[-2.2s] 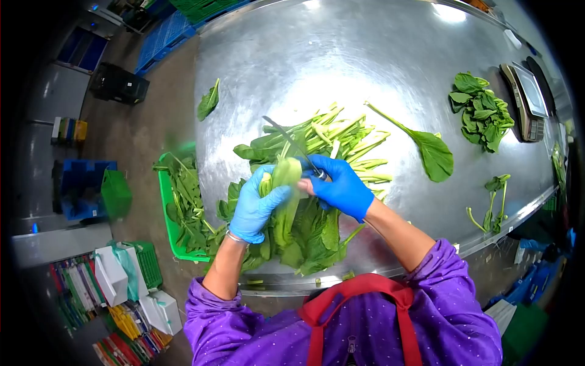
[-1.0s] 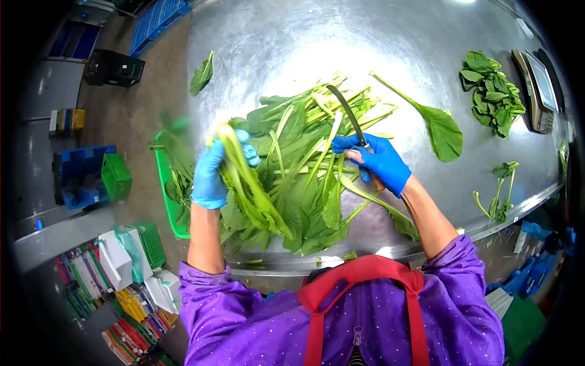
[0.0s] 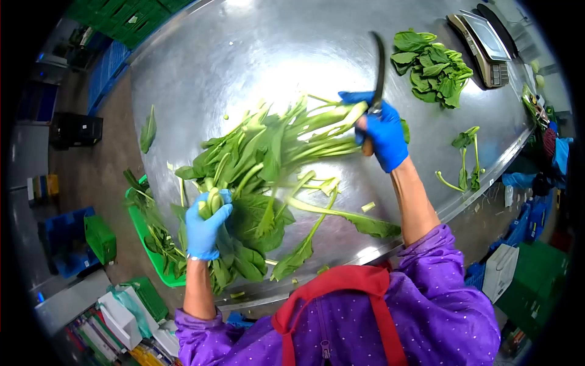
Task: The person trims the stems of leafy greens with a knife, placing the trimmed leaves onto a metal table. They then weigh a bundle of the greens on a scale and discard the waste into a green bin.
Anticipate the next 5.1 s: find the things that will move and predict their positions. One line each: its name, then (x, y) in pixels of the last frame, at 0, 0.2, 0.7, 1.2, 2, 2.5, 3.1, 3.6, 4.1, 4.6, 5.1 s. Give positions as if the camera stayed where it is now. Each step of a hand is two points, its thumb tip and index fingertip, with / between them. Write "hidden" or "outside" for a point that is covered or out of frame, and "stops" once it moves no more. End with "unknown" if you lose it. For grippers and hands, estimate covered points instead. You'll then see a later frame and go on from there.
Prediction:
curved knife with wooden handle: (378, 91) (383, 85) (297, 164) (320, 170) (310, 186) (362, 132) (362, 165) (330, 171) (349, 169) (333, 101) (334, 157)
bunch of leafy green stalks: (218, 209) (242, 211) (276, 217) (265, 233) (275, 202) (273, 213) (327, 195) (314, 202) (292, 209) (288, 178) (231, 201)
left hand: (232, 209)/(228, 197) (265, 220)/(265, 196) (297, 217)/(293, 178) (282, 236)/(280, 203) (273, 211)/(264, 189) (288, 222)/(286, 204) (344, 216)/(346, 197) (330, 228)/(336, 195) (301, 210)/(300, 177) (307, 170)/(296, 133) (245, 201)/(231, 173)
right hand: (360, 115)/(351, 99) (356, 122)/(339, 95) (320, 184)/(320, 175) (316, 203)/(310, 191) (315, 208)/(316, 208) (365, 151)/(366, 135) (370, 179)/(369, 164) (355, 190)/(353, 180) (332, 179)/(327, 166) (324, 141)/(314, 126) (318, 173)/(310, 157)

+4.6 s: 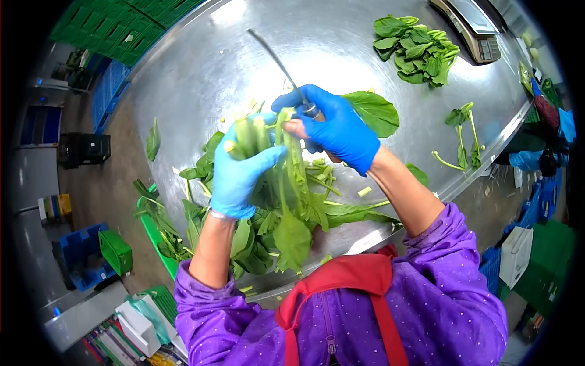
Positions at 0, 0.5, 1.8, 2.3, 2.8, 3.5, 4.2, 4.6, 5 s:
curved knife with wooden handle: (294, 87) (313, 141) (262, 84) (277, 148) (326, 156) (272, 77) (287, 90) (274, 78) (251, 88)
bunch of leafy green stalks: (265, 160) (222, 189) (263, 195) (259, 186) (233, 197) (177, 195) (194, 235) (193, 220) (217, 183)
left hand: (280, 151)/(269, 121) (236, 188)/(221, 164) (266, 195)/(263, 178) (274, 196)/(269, 175) (248, 214)/(250, 184) (185, 199)/(183, 175) (194, 244)/(193, 215) (196, 226)/(195, 201) (237, 200)/(233, 171)
right hand: (289, 122)/(282, 111) (300, 157)/(292, 144) (272, 125)/(273, 128) (299, 160)/(293, 144) (310, 165)/(305, 156) (254, 117)/(258, 111) (278, 96)/(279, 94) (261, 95)/(265, 87) (239, 133)/(235, 120)

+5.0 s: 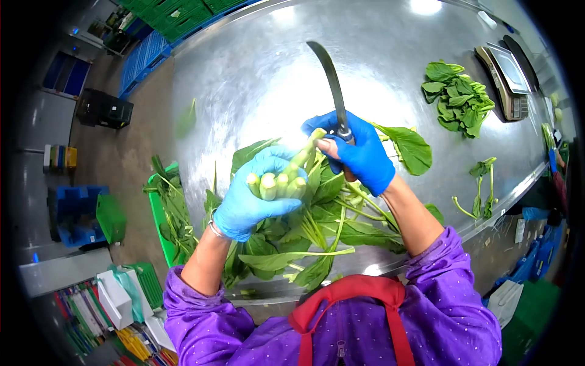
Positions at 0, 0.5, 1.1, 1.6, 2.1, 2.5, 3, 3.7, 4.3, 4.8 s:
curved knife with wooden handle: (338, 105) (309, 165) (359, 110) (373, 135) (381, 125) (387, 161) (432, 148) (397, 165) (390, 172) (447, 201)
bunch of leafy green stalks: (279, 188) (278, 197) (223, 193) (245, 216) (242, 237) (250, 228) (347, 157) (367, 174) (350, 185) (317, 161)
left hand: (296, 208)/(299, 179) (300, 218)/(301, 188) (243, 210)/(238, 178) (238, 210)/(236, 177) (202, 214)/(216, 180) (211, 204)/(226, 175) (337, 110)/(342, 108) (361, 123)/(372, 123) (319, 144)/(336, 138) (263, 133)/(277, 122)
right hand: (318, 145)/(312, 130) (326, 178)/(326, 168) (348, 137)/(344, 126) (360, 143)/(357, 130) (380, 145)/(381, 132) (379, 167)/(376, 158) (424, 164)/(412, 158) (405, 187)/(410, 176) (390, 188)/(389, 177) (434, 213)/(427, 201)

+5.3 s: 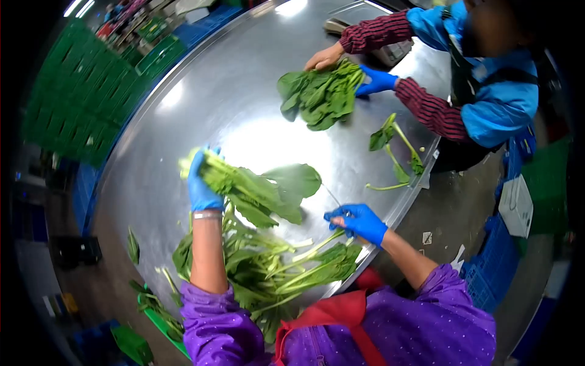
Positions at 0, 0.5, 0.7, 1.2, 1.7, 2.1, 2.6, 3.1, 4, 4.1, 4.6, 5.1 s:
curved knife with wooden handle: (338, 203) (385, 195) (386, 197) (391, 152) (385, 156) (344, 165) (291, 166) (253, 189) (191, 228) (183, 234) (267, 199) (373, 154)
bunch of leafy green stalks: (239, 188) (372, 56) (356, 88) (361, 99) (361, 99) (361, 99) (361, 99) (361, 99) (361, 99) (361, 99) hidden hidden
pile of loose leaves and stems: (256, 270) (256, 270) (256, 270) (256, 270) (250, 275) (249, 273) (223, 290) (190, 334) (152, 310) stops
large leaf with long stem: (292, 180) (292, 180) (292, 180) (292, 180) (292, 180) (292, 180) (269, 181) hidden hidden hidden hidden hidden
small oval leaf: (133, 247) (133, 247) (133, 247) (133, 247) (133, 247) (133, 247) (133, 247) (133, 247) (146, 238) (162, 235) hidden hidden
left hand: (201, 152)/(209, 146) (392, 79)/(382, 61) (394, 96)/(386, 63) (331, 226)/(316, 203) (320, 270)/(299, 246) (324, 276)/(309, 251) (291, 294)/(274, 280) (226, 343)/(213, 335) (151, 247)/(141, 241) (160, 254)/(156, 249) (175, 259)/(162, 252) (299, 173)/(292, 160)
right hand: (333, 219)/(328, 218) (382, 211)/(376, 210) (384, 210)/(379, 207) (382, 162)/(387, 151) (378, 160)/(380, 152) (354, 179)/(346, 164) (294, 181)/(292, 171) (184, 305)/(179, 297) (202, 228)/(207, 221) (189, 247)/(192, 239) (366, 191)/(369, 191) (376, 165)/(379, 145)

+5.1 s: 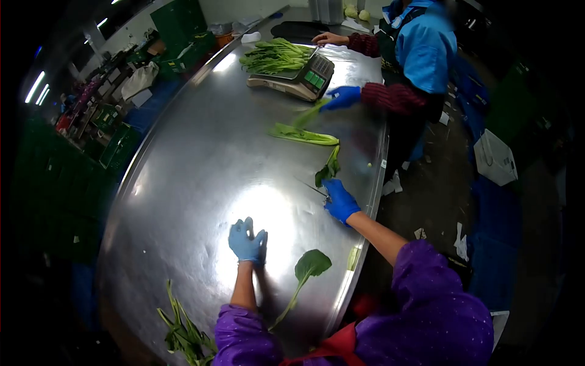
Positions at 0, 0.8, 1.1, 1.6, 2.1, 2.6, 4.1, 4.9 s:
curved knife with wooden handle: (318, 190) (198, 326) (230, 298) (274, 320) (250, 267) (226, 197) stops
thin leafy sprig: (328, 170) (226, 336) hidden hidden hidden hidden hidden hidden
left hand: (258, 233)/(247, 223) (219, 348)/(210, 348) (234, 344)/(210, 341) (178, 343)/(165, 341) unknown
right hand: (326, 199)/(322, 180) (225, 317)/(215, 301) (257, 294)/(260, 282) (300, 301)/(302, 297) unknown

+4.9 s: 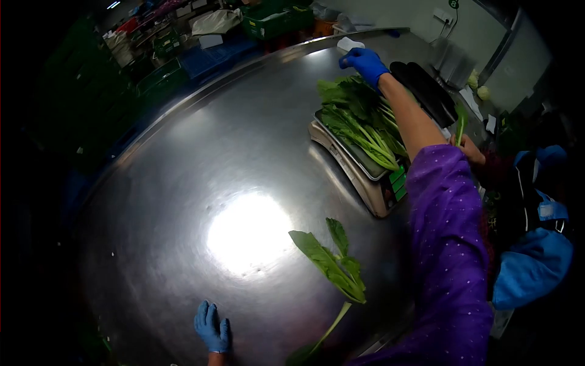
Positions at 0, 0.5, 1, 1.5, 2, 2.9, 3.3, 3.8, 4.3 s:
single leafy green stalk: hidden hidden hidden (345, 92) (334, 77) (213, 231) (186, 226) (175, 279) (158, 290)
left hand: (226, 321)/(212, 307) (225, 321)/(211, 307) (226, 321)/(212, 307) (225, 320)/(211, 306) (224, 323)/(211, 309) (215, 257)/(240, 243) (210, 270)/(222, 249) (202, 278)/(204, 261) (185, 294)/(190, 271)
right hand: (342, 66)/(343, 64) (329, 97)/(322, 89) (340, 86)/(332, 75) (344, 75)/(341, 73) (396, 28)/(390, 30) (277, 204)/(269, 180) (239, 285)/(242, 273) (238, 264)/(238, 261) (227, 300)/(220, 281)

